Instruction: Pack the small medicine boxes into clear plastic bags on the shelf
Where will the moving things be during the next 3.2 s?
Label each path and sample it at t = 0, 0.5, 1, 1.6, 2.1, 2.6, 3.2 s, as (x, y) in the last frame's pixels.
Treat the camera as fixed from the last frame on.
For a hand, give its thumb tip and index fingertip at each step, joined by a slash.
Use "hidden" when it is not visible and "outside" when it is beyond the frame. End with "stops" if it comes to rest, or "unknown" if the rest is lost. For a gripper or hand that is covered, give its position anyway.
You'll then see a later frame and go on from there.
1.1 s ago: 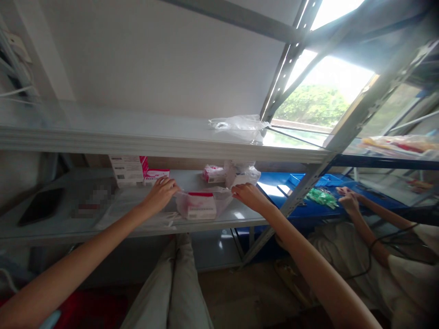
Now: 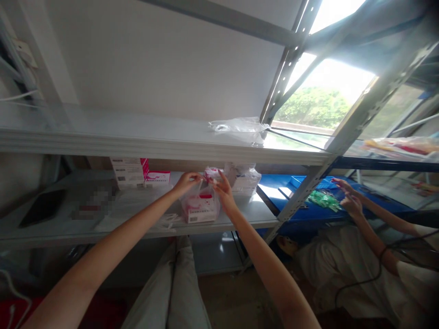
left hand: (202, 180)/(204, 181) (212, 186)/(217, 183) (205, 189)/(204, 190) (205, 194)/(205, 188) (203, 201)/(205, 202) (201, 196)/(202, 201) (185, 203)/(187, 205)
right hand: (213, 186)/(219, 170) (204, 186)/(200, 185) (209, 187)/(207, 184) (204, 189)/(205, 198) (209, 193)/(208, 200) (207, 198)/(202, 198) (219, 202)/(218, 206)

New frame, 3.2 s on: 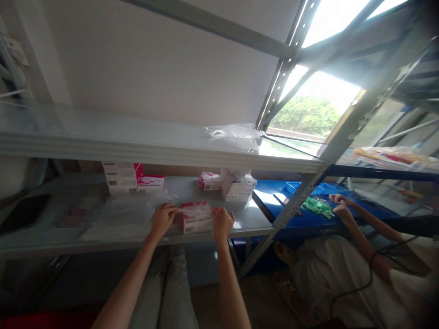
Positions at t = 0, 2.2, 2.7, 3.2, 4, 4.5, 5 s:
pink and white medicine boxes: (197, 218) hidden hidden (212, 182) stops
clear plastic bag: (197, 214) hidden hidden (213, 182) (209, 176) stops

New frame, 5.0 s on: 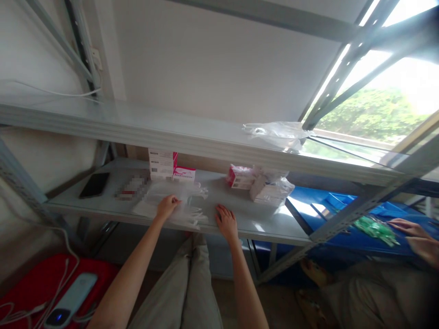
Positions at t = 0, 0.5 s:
left hand: (181, 201)/(178, 203) (173, 196)/(172, 198)

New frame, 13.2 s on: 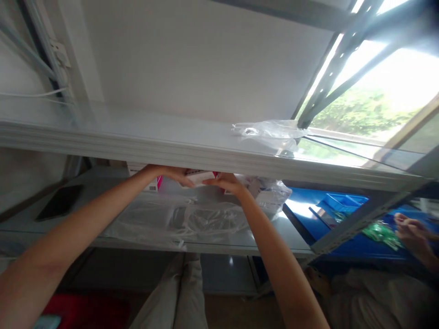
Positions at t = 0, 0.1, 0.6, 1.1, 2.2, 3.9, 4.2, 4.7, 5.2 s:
pink and white medicine boxes: (201, 177) (204, 179) (228, 214) (220, 214) (218, 201) (219, 218) stops
left hand: (193, 186)/(203, 172) (193, 193)/(204, 172) (209, 232)/(221, 190) (206, 231)/(216, 198) (207, 215)/(215, 192) (202, 204)/(202, 206) (199, 206)/(200, 204) (190, 211)/(189, 199) (184, 226)/(193, 225)

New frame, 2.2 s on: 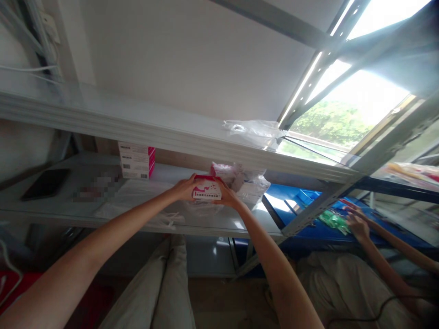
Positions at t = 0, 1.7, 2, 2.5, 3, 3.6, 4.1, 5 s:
pink and white medicine boxes: (206, 189) (206, 204) stops
left hand: (195, 201)/(204, 181) (191, 192)/(192, 194) (189, 194)/(189, 193) (180, 197)/(179, 187) (174, 210)/(182, 210) (174, 210)/(179, 208) (177, 210)/(178, 212) (181, 185)/(183, 188)

